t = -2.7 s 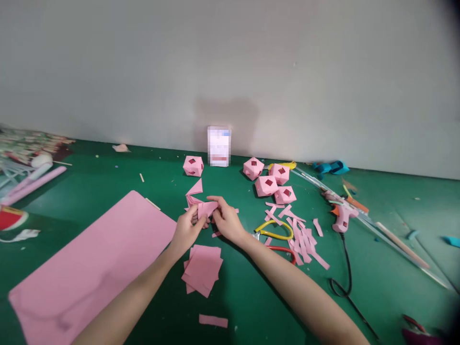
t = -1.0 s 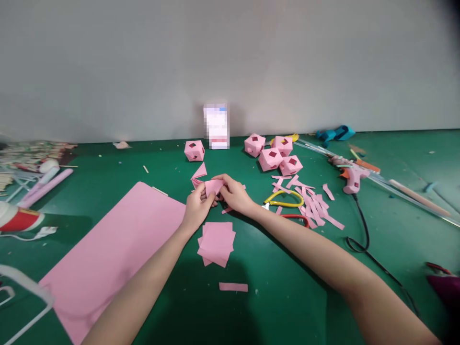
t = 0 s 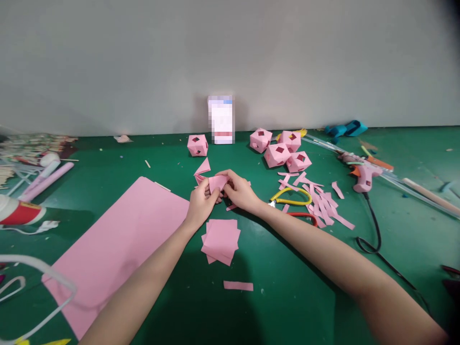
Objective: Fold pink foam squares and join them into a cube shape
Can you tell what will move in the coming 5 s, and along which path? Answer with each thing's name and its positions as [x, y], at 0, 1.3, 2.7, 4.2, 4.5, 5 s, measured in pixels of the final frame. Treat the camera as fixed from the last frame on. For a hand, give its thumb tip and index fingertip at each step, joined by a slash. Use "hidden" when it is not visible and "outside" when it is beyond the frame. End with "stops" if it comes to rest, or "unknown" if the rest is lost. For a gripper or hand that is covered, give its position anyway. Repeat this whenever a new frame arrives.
left hand: [220, 189]/[219, 186] [217, 190]/[217, 187] [219, 191]/[220, 187] [218, 181]/[217, 187] [213, 178]/[212, 180] [216, 180]/[213, 179]
right hand: [226, 186]/[216, 178] [226, 186]/[214, 178] [229, 183]/[215, 180] [222, 176]/[225, 181] [220, 184]/[224, 189] [222, 177]/[219, 176]

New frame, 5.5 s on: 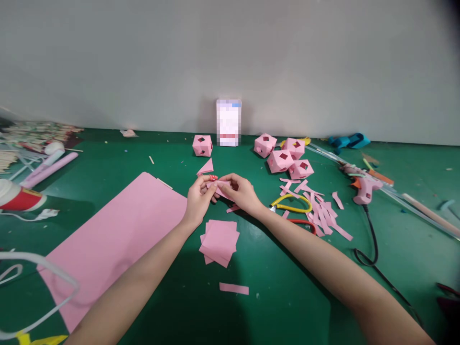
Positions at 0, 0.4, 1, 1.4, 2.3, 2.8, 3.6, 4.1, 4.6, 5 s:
right hand: [219, 183]/[219, 183] [220, 181]/[222, 186] [221, 181]/[221, 182] [221, 181]/[222, 185] [222, 180]/[227, 189] [223, 178]/[228, 188] [222, 179]/[228, 190] [223, 178]/[227, 189] [224, 179]/[223, 183] [222, 180]/[222, 185]

